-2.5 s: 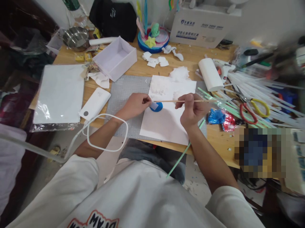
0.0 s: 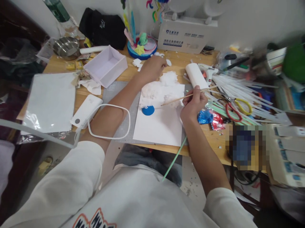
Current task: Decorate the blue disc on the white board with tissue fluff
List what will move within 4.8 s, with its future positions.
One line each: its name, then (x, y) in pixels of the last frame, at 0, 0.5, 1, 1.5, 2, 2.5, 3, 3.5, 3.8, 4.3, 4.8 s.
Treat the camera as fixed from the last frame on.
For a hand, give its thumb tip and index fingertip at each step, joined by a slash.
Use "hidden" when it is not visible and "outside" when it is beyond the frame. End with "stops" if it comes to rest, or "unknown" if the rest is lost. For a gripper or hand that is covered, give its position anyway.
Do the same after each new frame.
long wooden skewer: (188, 96) (189, 95) (189, 95) (189, 95) (189, 95) (190, 95) (190, 95) (185, 97) (171, 104) (169, 102) (165, 105)
small white tissue piece: hidden hidden hidden hidden hidden hidden (173, 79) (165, 73) (141, 114) (144, 117) (144, 112)
right hand: (205, 83)/(188, 96) (203, 83)/(186, 96) (203, 82)/(187, 95) (203, 82)/(187, 95) (203, 81)/(187, 95) (205, 81)/(188, 95) (204, 81)/(188, 96) (199, 84)/(182, 97) (173, 95)/(166, 104) (168, 95)/(164, 102) (166, 99)/(161, 105)

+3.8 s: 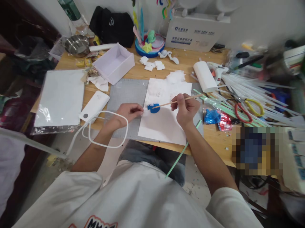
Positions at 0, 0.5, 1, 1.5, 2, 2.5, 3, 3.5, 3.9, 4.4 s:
long wooden skewer: (177, 101) (176, 99) (172, 103) (172, 100) (171, 101) (169, 103) (171, 101) (174, 106) (169, 108) (163, 100)
small white tissue piece: (146, 111) (150, 114) (149, 109) (150, 110) (149, 108) (149, 109) (151, 108) (151, 106) (151, 106) (151, 101)
left hand: (143, 112)/(143, 113) (147, 113)/(148, 114) (145, 109)/(147, 110) (145, 107)/(148, 108) (144, 107)/(148, 105) (144, 107)/(148, 105) (146, 106)/(147, 107) (148, 104)/(149, 105) (148, 103)/(148, 105) (146, 100)/(148, 101)
right hand: (181, 92)/(172, 102) (176, 92)/(170, 100) (173, 96)/(167, 103) (177, 94)/(170, 100) (174, 96)/(167, 101) (170, 98)/(165, 104) (173, 96)/(167, 101) (175, 102)/(167, 107) (167, 105)/(163, 109) (158, 98)/(160, 107)

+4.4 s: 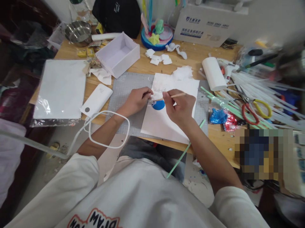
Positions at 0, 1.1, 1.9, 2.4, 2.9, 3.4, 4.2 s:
long wooden skewer: (171, 96) (217, 91) (212, 93) (207, 93) (178, 98) (177, 98) (176, 106)
small white tissue piece: hidden hidden hidden (167, 75) (149, 111) (154, 105) (155, 103)
left hand: (150, 95)/(153, 97) (153, 94)/(155, 91) (172, 76)/(175, 78) (163, 74)/(163, 74) (145, 111)/(145, 110) (150, 103)/(152, 103) (152, 101)/(153, 101)
right hand: (166, 94)/(166, 104) (242, 78)/(218, 93) (239, 79)/(213, 93) (227, 82)/(202, 95) (183, 93)/(174, 99) (185, 91)/(175, 97) (173, 103)/(167, 108)

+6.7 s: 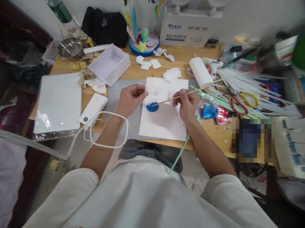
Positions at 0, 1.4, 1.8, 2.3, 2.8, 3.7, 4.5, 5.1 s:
long wooden skewer: (181, 96) (172, 97) (171, 98) (171, 98) (171, 98) (168, 108) (167, 108) (143, 95)
small white tissue piece: (149, 97) (146, 109) (148, 108) (147, 112) (149, 112) (150, 107) (150, 106) (147, 104)
left hand: (147, 94)/(146, 91) (144, 111)/(145, 110) (147, 110)/(146, 108) (146, 117)/(147, 111) (146, 112)/(147, 113) (146, 105)/(147, 105) (147, 104)/(147, 105) (140, 106)/(145, 104)
right hand: (183, 88)/(173, 98) (178, 87)/(169, 97) (178, 88)/(169, 97) (181, 89)/(170, 96) (181, 88)/(170, 97) (164, 105)/(161, 110) (162, 106)/(160, 110) (131, 94)/(144, 97)

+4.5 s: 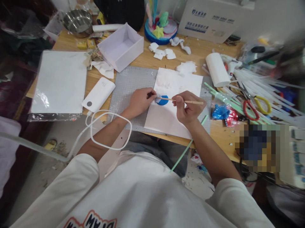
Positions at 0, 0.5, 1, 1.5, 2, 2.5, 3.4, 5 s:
long wooden skewer: (181, 101) (156, 83) (182, 76) (188, 95) (188, 94) (187, 96) (185, 94) (215, 93)
left hand: (156, 96)/(156, 97) (148, 97)/(154, 95) (156, 99)/(154, 96) (156, 98)/(154, 97) (155, 97)/(154, 97) (152, 97)/(155, 96) (156, 100)/(156, 96) (176, 63)/(179, 64)
right hand: (178, 98)/(172, 103) (144, 80)/(157, 86) (177, 63)/(176, 84) (202, 83)/(187, 94) (202, 83)/(188, 94) (205, 84)/(189, 95) (199, 83)/(184, 94) (240, 88)/(219, 94)

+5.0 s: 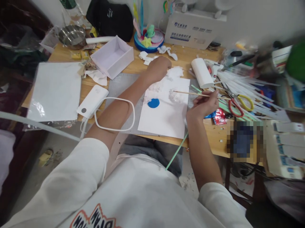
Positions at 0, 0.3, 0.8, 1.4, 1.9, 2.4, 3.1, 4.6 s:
long wooden skewer: (200, 94) (200, 94) (198, 95) (191, 98) (182, 100) (176, 102) (168, 96) (180, 88)
small white tissue piece: hidden hidden (170, 64) (156, 109) (153, 102) (152, 101) (150, 98) (149, 98)
left hand: (164, 69)/(168, 69) (166, 70)/(167, 71) (163, 67)/(168, 64) (155, 108)/(157, 110) (149, 100)/(151, 102) (149, 99)/(150, 100) (144, 98)/(147, 96) (145, 100)/(149, 98)
right hand: (220, 89)/(204, 95) (219, 89)/(203, 94) (218, 88)/(201, 95) (212, 89)/(192, 97) (186, 94)/(175, 100) (177, 97)/(168, 101) (165, 89)/(162, 99) (184, 78)/(174, 90)

